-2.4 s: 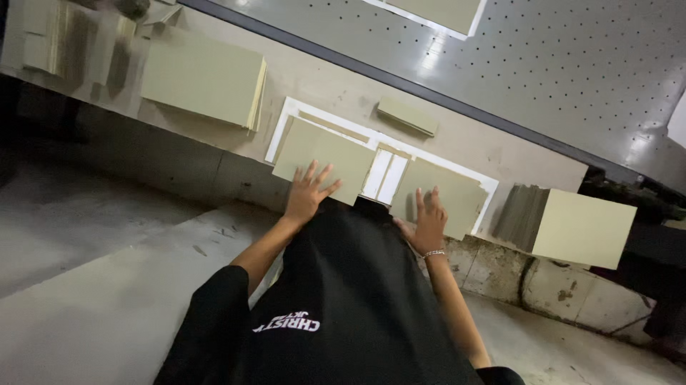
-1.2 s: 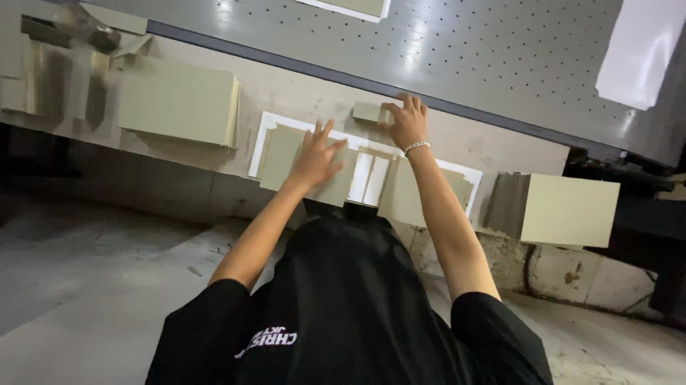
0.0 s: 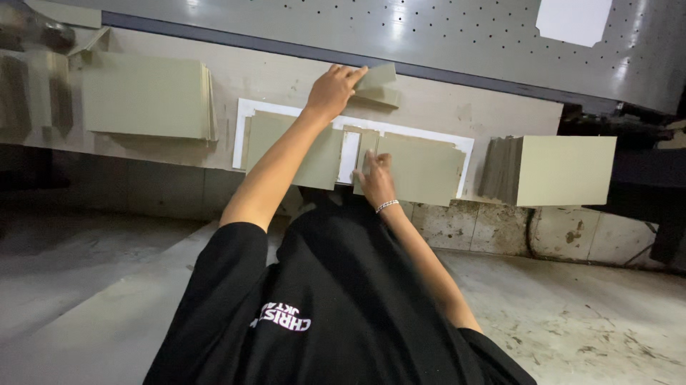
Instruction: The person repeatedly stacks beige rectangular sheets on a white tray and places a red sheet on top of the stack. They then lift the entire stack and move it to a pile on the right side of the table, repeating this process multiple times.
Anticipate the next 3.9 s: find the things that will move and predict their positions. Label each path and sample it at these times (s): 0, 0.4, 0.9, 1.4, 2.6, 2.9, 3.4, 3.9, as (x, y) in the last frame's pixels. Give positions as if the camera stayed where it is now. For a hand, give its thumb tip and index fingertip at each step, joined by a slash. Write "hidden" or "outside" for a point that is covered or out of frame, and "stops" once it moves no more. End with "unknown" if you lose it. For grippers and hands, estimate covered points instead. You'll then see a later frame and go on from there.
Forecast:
narrow beige strip: (372, 77) (342, 150) (347, 156) (348, 156) (346, 161) stops
left hand: (350, 91)/(364, 67) (343, 170)/(348, 150) (351, 176)/(352, 155) (349, 175)/(355, 154) (322, 166)/(311, 136) (324, 163)/(313, 135) (325, 154)/(321, 155) (294, 145)/(296, 133)
right hand: (354, 174)/(368, 151) (357, 173)/(368, 152) (362, 167)/(368, 152) (364, 167)/(368, 154) (383, 161)/(408, 135) (390, 168)/(417, 147) (393, 165)/(420, 141) (409, 157)/(448, 128)

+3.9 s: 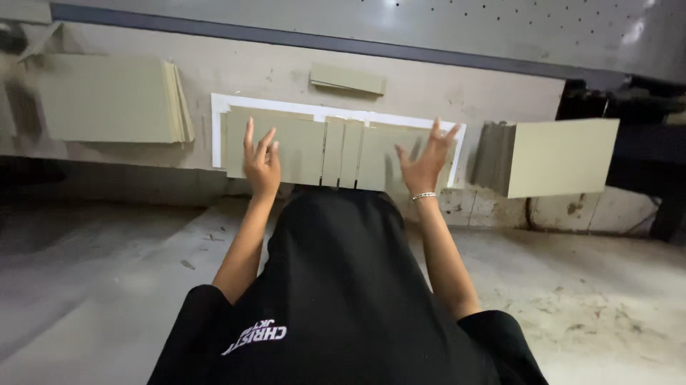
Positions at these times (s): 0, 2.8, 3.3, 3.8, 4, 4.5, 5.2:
red sheet with white back: hidden (319, 208) (337, 176) (366, 171) (367, 173) (366, 168) (335, 165)
left hand: (271, 142)/(273, 130) (178, 74)/(174, 56) (201, 151)/(199, 128) (219, 149)/(223, 125) (219, 148)/(219, 123) (219, 149)/(218, 123) (224, 150)/(220, 126)

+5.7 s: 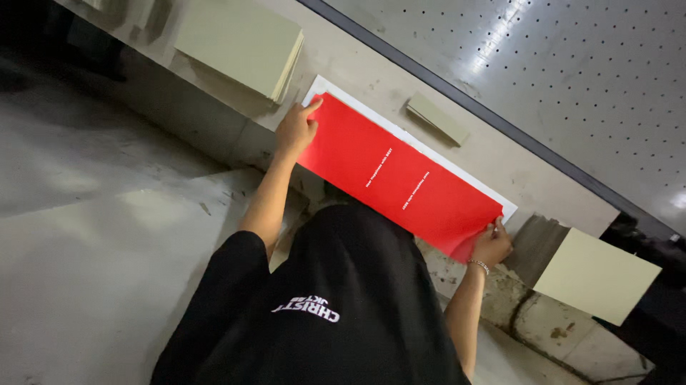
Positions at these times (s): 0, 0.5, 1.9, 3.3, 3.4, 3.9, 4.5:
left hand: (312, 124)/(323, 102) (315, 123)/(325, 101) (334, 121)/(332, 95) (350, 124)/(353, 99) (351, 123)/(353, 99) (362, 207)/(388, 181) (375, 182)/(387, 176)
right hand: (488, 225)/(495, 217) (490, 226)/(497, 217) (466, 182)/(479, 182) (347, 138)/(357, 118) (365, 144)/(378, 132) (387, 219)/(408, 190) (424, 217)/(426, 200)

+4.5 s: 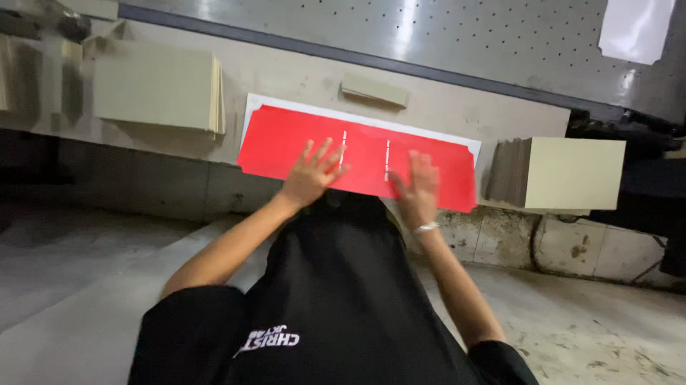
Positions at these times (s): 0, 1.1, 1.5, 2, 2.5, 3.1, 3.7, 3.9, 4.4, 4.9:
red sheet with white back: (362, 158) outside outside outside outside outside outside outside outside hidden
beige rectangular board: (575, 173) (575, 173) (575, 173) (575, 173) (549, 167) (425, 169) (427, 167) (427, 170) (422, 170) (420, 167)
beige rectangular board: (152, 86) (152, 86) (152, 86) (152, 86) (152, 86) (152, 86) (152, 86) (157, 90) (137, 82) (278, 146)
left hand: (335, 169)/(344, 158) (310, 130)/(300, 130) (311, 153)/(306, 164) (326, 140)/(327, 139) (318, 139)/(319, 143) (279, 146)/(280, 149) (207, 141)/(189, 91) (185, 127)/(190, 94) (138, 105)/(150, 89) (290, 177)/(310, 169)
right hand: (395, 184)/(389, 166) (431, 137)/(434, 135) (476, 186)/(477, 176) (542, 212)/(548, 180) (533, 196)/(523, 163) (393, 184)/(386, 167) (392, 191)/(385, 164) (390, 198)/(387, 163) (388, 206)/(391, 161) (394, 198)/(396, 156)

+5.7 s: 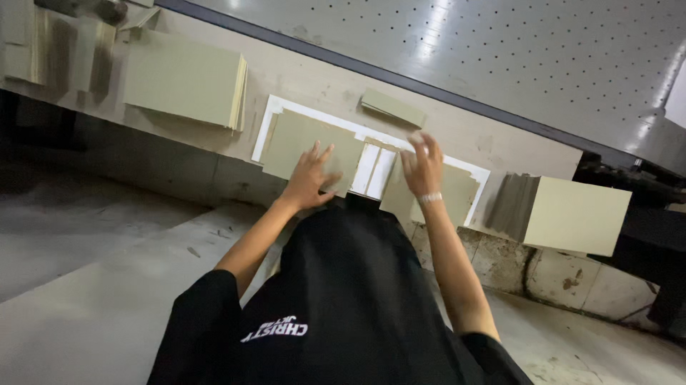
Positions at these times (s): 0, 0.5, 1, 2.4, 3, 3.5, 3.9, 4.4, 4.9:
narrow beige strip: (393, 107) (390, 98) (391, 173) (382, 172) stops
narrow beige strip: hidden hidden (401, 110) (366, 165) (367, 164) (364, 170) stops
left hand: (336, 190)/(344, 176) (360, 136)/(361, 118) (379, 111)/(386, 100) (368, 181)/(369, 166) (362, 179)/(368, 167) (364, 180)/(371, 162) (365, 179)/(374, 159) (351, 164)/(354, 143) (326, 154)/(312, 127)
right hand: (403, 150)/(409, 139) (394, 116)/(403, 97) (385, 185)/(401, 164) (374, 184)/(387, 165) (374, 183)/(386, 164) (380, 178)/(389, 152) (380, 178)/(388, 152) (400, 183)/(423, 159) (424, 191)/(457, 171)

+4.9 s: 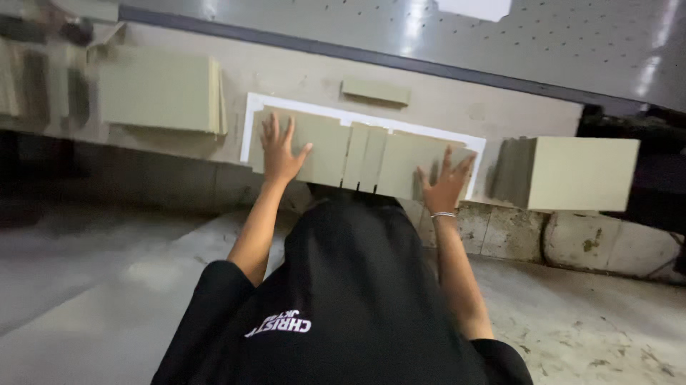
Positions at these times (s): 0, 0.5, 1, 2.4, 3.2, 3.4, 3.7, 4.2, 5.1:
red sheet with white back: (474, 9) (474, 9) (474, 9) (509, 64) (428, 160) (425, 158) (425, 158) (405, 154) (338, 152)
left hand: (310, 143)/(293, 117) (310, 139)/(278, 110) (283, 111)/(253, 92) (304, 36)/(307, 24) (256, 126)/(269, 108) (256, 126)/(269, 108) (257, 130)/(270, 111) (253, 129)/(264, 110) (252, 129)/(257, 108)
right hand: (417, 168)/(447, 142) (451, 135)/(491, 126) (366, 22)/outside unknown

